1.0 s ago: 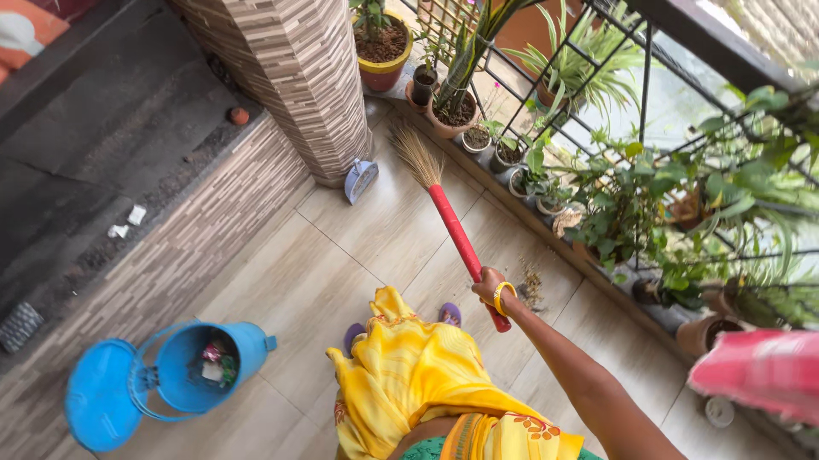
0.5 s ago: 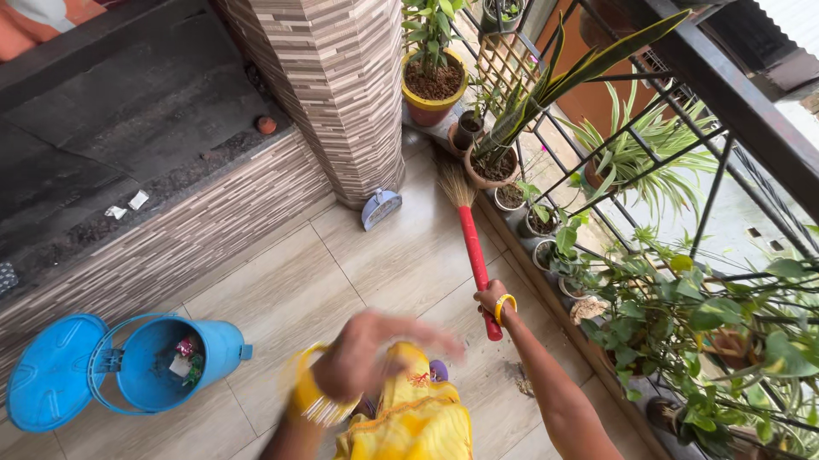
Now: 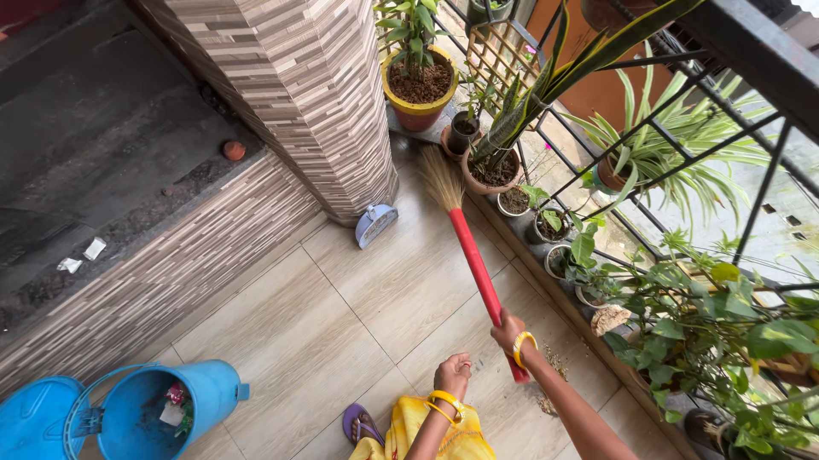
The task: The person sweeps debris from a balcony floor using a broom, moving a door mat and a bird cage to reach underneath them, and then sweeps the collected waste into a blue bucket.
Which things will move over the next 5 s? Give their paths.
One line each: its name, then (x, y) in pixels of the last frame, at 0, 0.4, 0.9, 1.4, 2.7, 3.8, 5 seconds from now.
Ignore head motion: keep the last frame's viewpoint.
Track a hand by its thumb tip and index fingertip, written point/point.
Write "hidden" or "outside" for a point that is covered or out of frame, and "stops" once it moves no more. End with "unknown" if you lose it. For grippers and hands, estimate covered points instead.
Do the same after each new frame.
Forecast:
red-handled grass broom: (470, 250) (455, 228) (504, 237) (531, 312) (372, 348) (244, 441) (233, 430)
left hand: (468, 360)/(468, 351) (476, 352)/(477, 343) (524, 376)/(526, 369) (498, 381)/(496, 375) outside outside outside
right hand: (491, 326)/(498, 317) (503, 277)/(503, 261) (563, 265)/(570, 260) (622, 408)/(618, 381) (363, 433)/(373, 430) outside outside

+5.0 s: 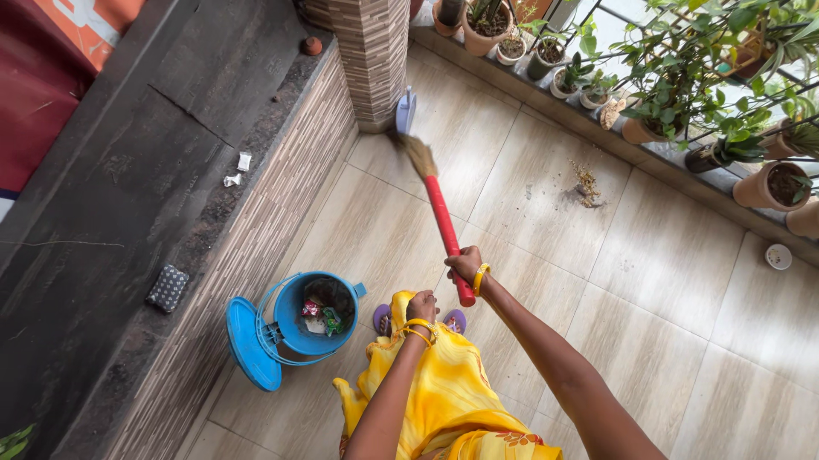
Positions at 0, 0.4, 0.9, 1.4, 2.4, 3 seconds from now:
red-handled grass broom: (440, 215) (456, 238) (482, 243) (445, 174) (426, 185) (481, 165)
left hand: (433, 292)/(433, 287) (440, 289)/(440, 284) (442, 287)/(442, 282) (433, 295)/(432, 290) (415, 279)/(418, 273) (434, 286)/(436, 282)
right hand: (446, 262)/(449, 264) (467, 294)/(470, 294) (479, 299)/(481, 300) (446, 219)/(451, 222) (429, 240)/(435, 240) (460, 206)/(460, 209)

